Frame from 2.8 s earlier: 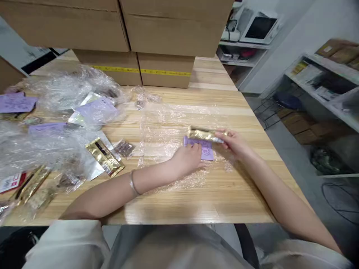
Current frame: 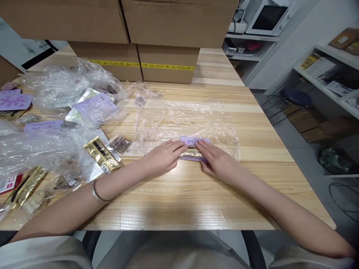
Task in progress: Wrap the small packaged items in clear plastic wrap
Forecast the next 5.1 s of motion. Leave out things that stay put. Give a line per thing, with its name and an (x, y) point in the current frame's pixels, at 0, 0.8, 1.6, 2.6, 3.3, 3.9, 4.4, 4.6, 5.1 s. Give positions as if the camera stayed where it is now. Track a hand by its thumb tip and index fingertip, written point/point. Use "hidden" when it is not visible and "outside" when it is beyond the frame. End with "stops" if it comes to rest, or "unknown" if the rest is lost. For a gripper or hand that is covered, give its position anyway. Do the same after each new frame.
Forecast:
gold foil sachet: (192, 152) hidden hidden (187, 139) (189, 141) (196, 139) (195, 141) hidden hidden
purple packet: (194, 145) (189, 163) (185, 158) (186, 130) (191, 130) (185, 130) (188, 130) (187, 130) (190, 131)
clear plastic wrap sheet: (188, 133) (188, 149) (191, 149) (188, 135) (197, 131) (200, 131) (195, 129) (188, 130) (188, 136)
left hand: (178, 159)/(189, 148) (181, 152)/(172, 155) (162, 149)/(159, 143) (147, 128)/(142, 124) (188, 149)/(184, 132) (196, 149)/(194, 134) (192, 146)/(195, 140) (188, 146)/(192, 144) (186, 128)/(190, 123)
right hand: (202, 161)/(193, 146) (207, 150)/(200, 149) (235, 143)/(236, 129) (223, 127)/(230, 119) (194, 146)/(191, 136) (201, 153)/(220, 160) (205, 130)/(198, 126) (188, 145)/(184, 129) (188, 149)/(184, 134)

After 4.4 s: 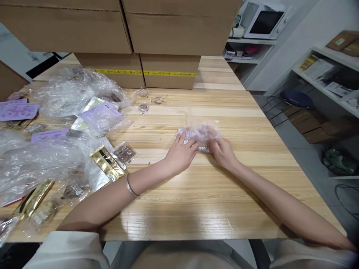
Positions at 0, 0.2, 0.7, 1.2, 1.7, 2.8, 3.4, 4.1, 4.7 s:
purple packet: (192, 137) (191, 136) (194, 137) (192, 134) (212, 96) (202, 77) stops
clear plastic wrap sheet: (199, 135) (192, 136) (193, 142) (193, 140) (215, 95) (203, 78) stops
clear plastic wrap sheet: hidden hidden hidden hidden (102, 83) (107, 90) (111, 70) (203, 102) (190, 122)
left hand: (197, 152)/(199, 145) (193, 152)/(196, 150) (190, 134)/(194, 128) (191, 154)/(197, 143) (169, 114)/(169, 108) (127, 111)/(119, 102) (121, 73)/(120, 74) (172, 102)/(165, 94) (152, 95)/(150, 95)
right hand: (209, 136)/(201, 132) (193, 151)/(188, 135) (193, 155)/(188, 140) (201, 156)/(193, 138) (218, 101)/(221, 98) (202, 122)/(203, 115) (202, 121)/(202, 115) (207, 98)/(201, 106) (222, 120)/(215, 115)

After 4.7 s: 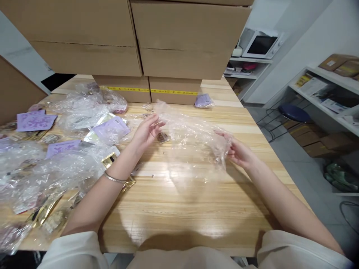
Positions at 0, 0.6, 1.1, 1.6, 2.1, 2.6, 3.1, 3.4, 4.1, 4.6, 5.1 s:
clear plastic wrap sheet: (192, 142) (194, 155) (192, 161) (191, 166) (191, 166) (191, 166) (194, 167) (194, 150) (197, 144) (191, 147) (194, 149)
small dark brown wrapped snack: (163, 137) (165, 139) (165, 142) (190, 153) (189, 156) (189, 156) (189, 156) (189, 156) (190, 154) (186, 156) (192, 160)
small clear-wrapped round snack: (149, 122) (149, 122) (149, 122) (149, 122) (147, 116) (192, 142) (208, 164) (208, 164) (205, 157) (203, 156) (207, 161)
left hand: (159, 116)/(157, 115) (175, 149)/(167, 152) (165, 150)/(168, 140) (196, 159)/(190, 152) (151, 123)/(145, 119) (176, 146)/(190, 137) (190, 168)/(195, 162) (167, 147)/(174, 143) (178, 161)/(190, 149) (170, 148)/(164, 157) (176, 164)/(186, 156)
right hand: (221, 140)/(215, 134) (219, 133)/(224, 116) (195, 153)/(197, 136) (191, 162)/(189, 148) (206, 158)/(202, 148) (211, 198)/(199, 181) (222, 194)/(210, 190) (216, 147)/(212, 149) (213, 165)/(202, 151) (216, 153)/(214, 160) (218, 159)/(221, 137)

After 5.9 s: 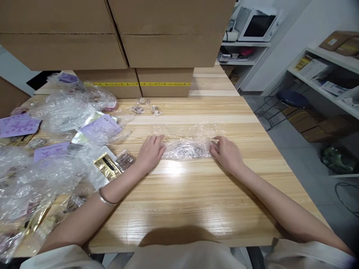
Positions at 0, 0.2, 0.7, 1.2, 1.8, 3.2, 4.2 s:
clear plastic wrap sheet: (188, 143) (188, 145) (187, 147) (188, 146) (198, 146) (205, 147) (190, 148)
left hand: (164, 145)/(165, 139) (169, 164)/(175, 151) (163, 143)/(163, 141) (175, 163)/(170, 156) (188, 157)/(189, 143) (182, 150)/(191, 144) (183, 156)/(190, 144)
right hand: (213, 144)/(215, 138) (210, 161)/(204, 146) (208, 141)/(211, 137) (186, 162)/(182, 147) (194, 171)/(191, 167) (207, 171)/(216, 158) (194, 161)/(187, 140)

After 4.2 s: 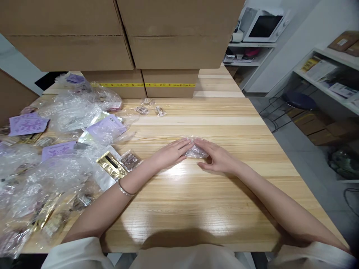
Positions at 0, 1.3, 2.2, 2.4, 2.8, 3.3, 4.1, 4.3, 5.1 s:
clear plastic wrap sheet: (195, 149) (202, 90) (202, 90) (202, 90) (202, 90) (202, 90) hidden hidden hidden
clear plastic wrap sheet: (112, 131) (110, 126) (163, 121) (177, 134) (174, 150) (183, 159) (219, 155) (212, 161) (193, 149)
left hand: (187, 157)/(194, 145) (125, 126)/(118, 118) (148, 103)/(147, 109) (157, 108)/(155, 113) (167, 117)/(168, 120) (178, 128)/(175, 126) (186, 137)/(207, 159) (192, 144)/(205, 156) (160, 132)/(159, 123)
right hand: (198, 162)/(192, 141) (195, 106)/(199, 99) (191, 130)/(182, 120) (213, 114)/(187, 117) (205, 143)/(203, 141) (200, 132)/(194, 135) (217, 121)/(201, 118) (217, 123)/(199, 121) (232, 146)/(252, 133)

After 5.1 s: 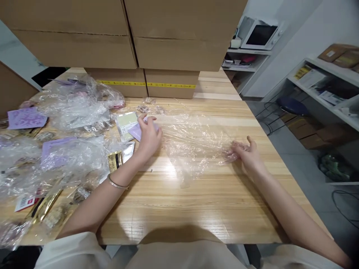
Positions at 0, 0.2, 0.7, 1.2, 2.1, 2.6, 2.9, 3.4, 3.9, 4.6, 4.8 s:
clear plastic wrap sheet: (194, 146) (193, 152) (192, 164) (193, 165) (193, 165) (197, 161) (197, 160) (198, 151) (198, 147) (196, 147) (192, 152)
stack of purple, green and silver packets: (131, 127) (131, 127) (131, 127) (132, 122) (182, 123) (200, 163) (199, 162) (197, 162) (197, 158) (203, 152) (198, 155)
left hand: (161, 129)/(160, 121) (187, 149)/(186, 136) (182, 159)/(187, 151) (129, 120)/(127, 108) (167, 137)/(177, 132) (192, 177)/(195, 174) (198, 178)/(198, 168) (172, 149)/(174, 149) (182, 169)/(198, 157) (180, 149)/(184, 151) (175, 150)/(171, 155)
right hand: (229, 145)/(248, 133) (220, 166)/(229, 147) (195, 159)/(190, 142) (194, 159)/(192, 143) (218, 138)/(208, 129) (204, 209)/(205, 194) (214, 181)/(209, 183) (220, 157)/(217, 158) (207, 176)/(198, 157) (218, 153)/(214, 155) (208, 150)/(207, 150)

